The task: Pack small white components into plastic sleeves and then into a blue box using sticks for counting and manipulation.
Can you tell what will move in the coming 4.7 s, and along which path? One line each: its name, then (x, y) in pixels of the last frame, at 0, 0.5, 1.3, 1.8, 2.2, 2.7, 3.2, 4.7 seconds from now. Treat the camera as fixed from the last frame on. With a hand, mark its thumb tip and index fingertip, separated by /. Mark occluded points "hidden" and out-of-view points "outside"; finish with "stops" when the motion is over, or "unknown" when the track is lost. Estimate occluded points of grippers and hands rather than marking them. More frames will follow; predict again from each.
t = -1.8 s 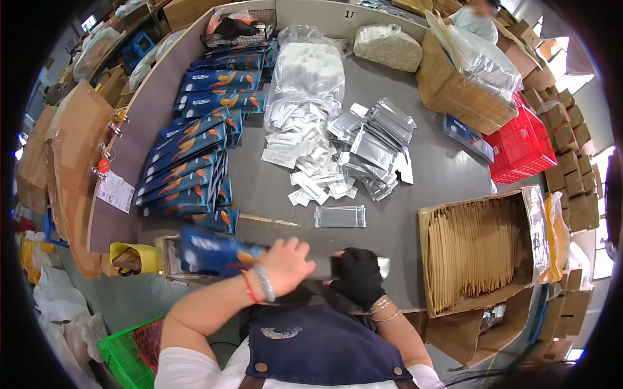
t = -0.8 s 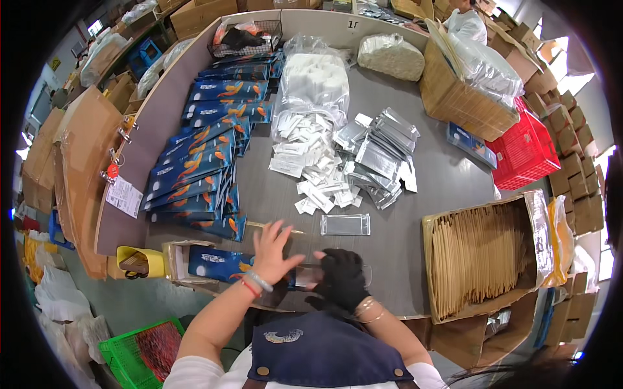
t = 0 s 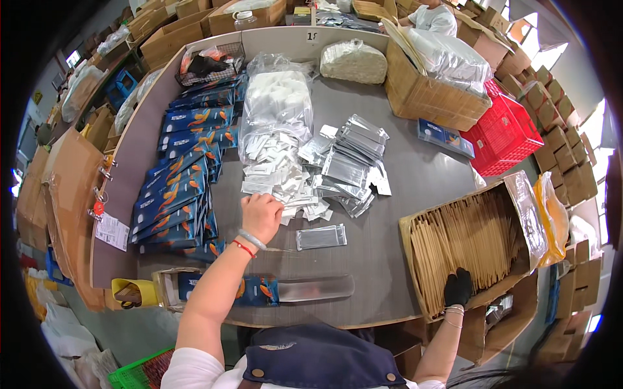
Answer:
long curved metal scoop: (308, 289) (308, 289) (308, 289) (324, 288) (334, 278) (316, 294) (308, 290) (308, 290)
blue printed pouch: (234, 289) (234, 289) (229, 290) (228, 290) (165, 215) stops
pair of wooden chopsticks: hidden (471, 235) (312, 287) hidden hidden hidden hidden hidden
small white packet: hidden (318, 237) (310, 296) hidden hidden hidden hidden hidden
silver foil sleeve: (321, 236) (324, 237) (313, 291) hidden hidden hidden hidden hidden
silver foil sleeve: hidden hidden (317, 237) (317, 237) (317, 237) (317, 237) (317, 237) (317, 250)
left hand: (280, 211)/(281, 212) (313, 249)/(314, 233) (295, 307)/(293, 277) (297, 305)/(309, 291) (223, 242)/(217, 235) (282, 293)/(256, 259) (300, 213)/(301, 197) (306, 260)/(304, 244)
right hand: (451, 274)/(457, 272) (464, 275)/(464, 275) (343, 287)/(343, 284) (319, 305)/(322, 278) (336, 295)/(347, 270) (310, 309)/(317, 284) (407, 267)/(423, 256) (431, 273)/(431, 273)

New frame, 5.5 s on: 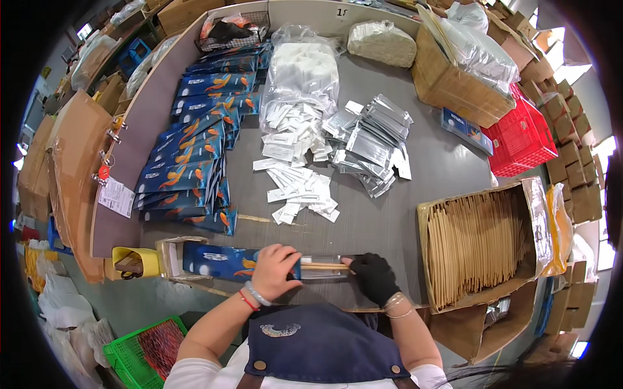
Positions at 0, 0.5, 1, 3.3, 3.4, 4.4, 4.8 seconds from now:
long curved metal scoop: (326, 270) (336, 265) (362, 255) stops
blue printed pouch: (239, 264) (239, 262) (187, 206) hidden hidden hidden hidden
stack of flat blue pouches: (466, 131) (466, 131) (466, 131) (417, 118) (418, 121) (326, 304) (321, 303)
left hand: (296, 286)/(298, 256) (306, 281)/(320, 256) (216, 224)/(220, 186) (314, 182)/(317, 158) (327, 185)/(330, 161) (283, 316)/(292, 288) (281, 320)/(282, 294)
right hand: (351, 272)/(347, 264) (322, 276)/(331, 254) (353, 270)/(367, 248) (418, 120)/(416, 115) (422, 133)/(422, 124) (376, 333)/(378, 334) (385, 331)/(389, 330)

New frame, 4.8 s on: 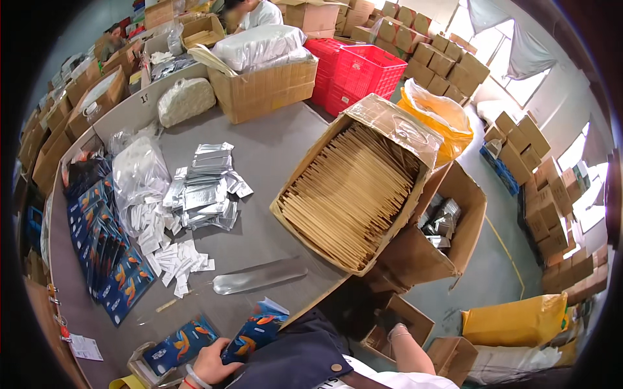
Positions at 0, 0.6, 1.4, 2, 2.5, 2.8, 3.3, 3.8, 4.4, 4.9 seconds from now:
long curved metal scoop: (260, 275) (260, 275) (260, 275) (260, 275) (260, 275) (260, 275) (260, 275) (260, 275) (260, 275) (265, 287)
stack of flat blue pouches: (253, 334) (249, 335) (257, 333) (239, 330) (196, 336) (197, 338) (176, 340) (181, 342) (174, 347) (175, 346)
left hand: (243, 366)/(231, 345) (241, 368)/(231, 347) (243, 363)/(234, 343) (231, 360)/(218, 340) (196, 350)/(188, 333) (196, 348)/(192, 331) (183, 356)/(176, 342) (218, 346)/(197, 314) (213, 349)/(190, 318) (216, 324)/(187, 313)
right hand: (373, 314)/(377, 310) (385, 208)/(388, 207) (414, 340)/(417, 337) (332, 304)/(333, 292) (247, 323)/(231, 302) (257, 317)/(243, 301) (228, 324)/(221, 296) (232, 329)/(224, 305) (232, 319)/(223, 300) (275, 298)/(262, 275)

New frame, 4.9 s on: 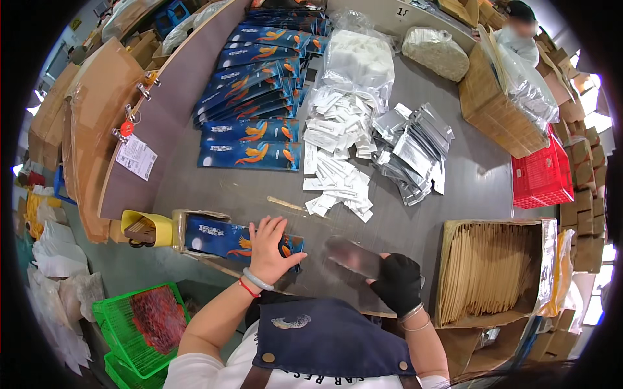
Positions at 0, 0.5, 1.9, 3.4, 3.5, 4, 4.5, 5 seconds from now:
long curved metal scoop: (370, 265) (333, 262) (366, 264) (366, 264) (366, 264) (366, 264) (366, 264) (372, 259)
blue printed pouch: (243, 241) (246, 238) (241, 238) (245, 240) (245, 241) (251, 244) (249, 243) (229, 191)
pair of wooden chopsticks: hidden hidden hidden (477, 257) (392, 249) (340, 256) hidden hidden
small white packet: hidden hidden (313, 163) (340, 259) (337, 262) (323, 255) hidden hidden
silver foil sleeve: hidden hidden (360, 213) (345, 257) (343, 260) (324, 258) hidden hidden
left hand: (303, 256)/(284, 223) (299, 257)/(287, 221) (311, 177)/(306, 175) (331, 264)/(337, 251) (322, 267)/(329, 251) (308, 274)/(318, 244) (314, 268)/(335, 244) (263, 217)/(272, 205)
right hand: (373, 283)/(383, 258) (314, 272)/(318, 242) (366, 237)/(376, 213) (459, 284)/(462, 278) (418, 276)/(419, 265) (361, 264)/(363, 254) (329, 261)/(341, 250) (358, 274)/(374, 249)

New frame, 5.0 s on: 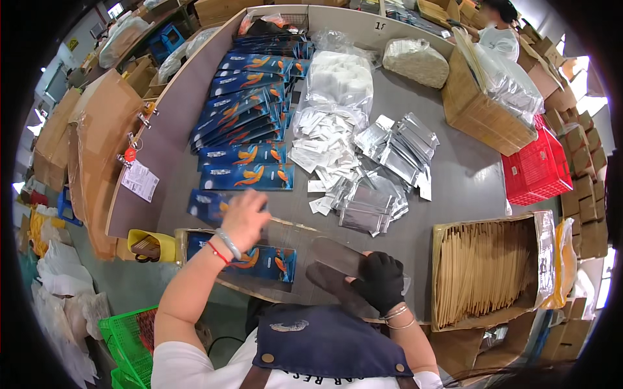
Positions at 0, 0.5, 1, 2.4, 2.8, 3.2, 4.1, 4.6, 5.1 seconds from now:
long curved metal scoop: (356, 265) (340, 275) (335, 266) (335, 266) (335, 266) (335, 266) (335, 266) (362, 270) (364, 270)
blue printed pouch: (226, 210) (206, 198) stops
blue printed pouch: (241, 258) (238, 254) (241, 256) (241, 256) (241, 256) (244, 256) (247, 256) (247, 254) (258, 259)
small white packet: hidden hidden hidden (319, 208) (366, 204) (326, 267) hidden hidden hidden
silver foil sleeve: hidden hidden hidden (371, 205) (373, 208) (340, 266) hidden hidden hidden
left hand: (257, 232)/(266, 221) (296, 267)/(274, 235) (295, 197)/(295, 175) (318, 212)/(316, 207) (361, 207)/(364, 202) (324, 273)/(326, 261) (307, 279)/(318, 250) (297, 274)/(309, 255) (284, 280)/(294, 252)
right hand: (350, 281)/(364, 257) (331, 291)/(343, 265) (398, 266)/(410, 250) (469, 287)/(473, 286) (478, 289)/(478, 288) (412, 278)/(410, 270) (326, 273)/(335, 255) (357, 285)/(366, 261) (302, 267)/(303, 257)

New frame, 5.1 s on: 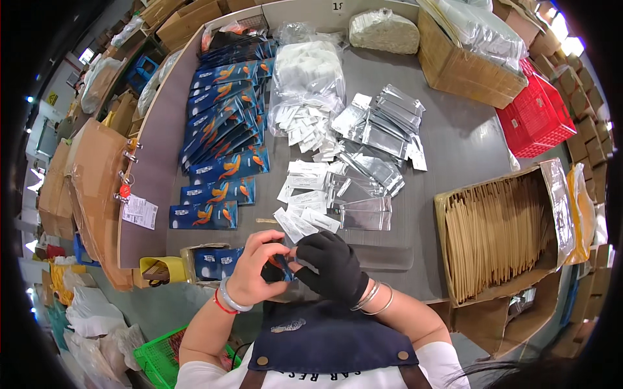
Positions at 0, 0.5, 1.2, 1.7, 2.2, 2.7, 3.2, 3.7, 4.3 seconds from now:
blue printed pouch: (255, 265) (262, 264) (273, 262) (307, 261) (302, 268) (295, 262) (297, 245) (289, 248) (272, 230)
wooden chopstick: hidden hidden (373, 277) (412, 323) hidden hidden hidden hidden hidden
single wooden chopstick: hidden hidden hidden hidden hidden hidden (391, 253) (372, 261) hidden
left hand: (284, 280)/(285, 251) (294, 283)/(300, 244) (305, 281)/(320, 243) (322, 281)/(348, 246) (319, 283)/(344, 250) (310, 278)/(329, 242) (307, 264)/(320, 215) (303, 270)/(316, 216) (294, 258)/(315, 226)
right hand: (295, 266)/(293, 255) (302, 266)/(302, 255) (423, 290)/(423, 286) (441, 348)/(437, 346) (449, 338)/(450, 340) (462, 270)/(467, 269) (436, 276)/(438, 270) (426, 277)/(426, 270) (342, 274)/(355, 232)

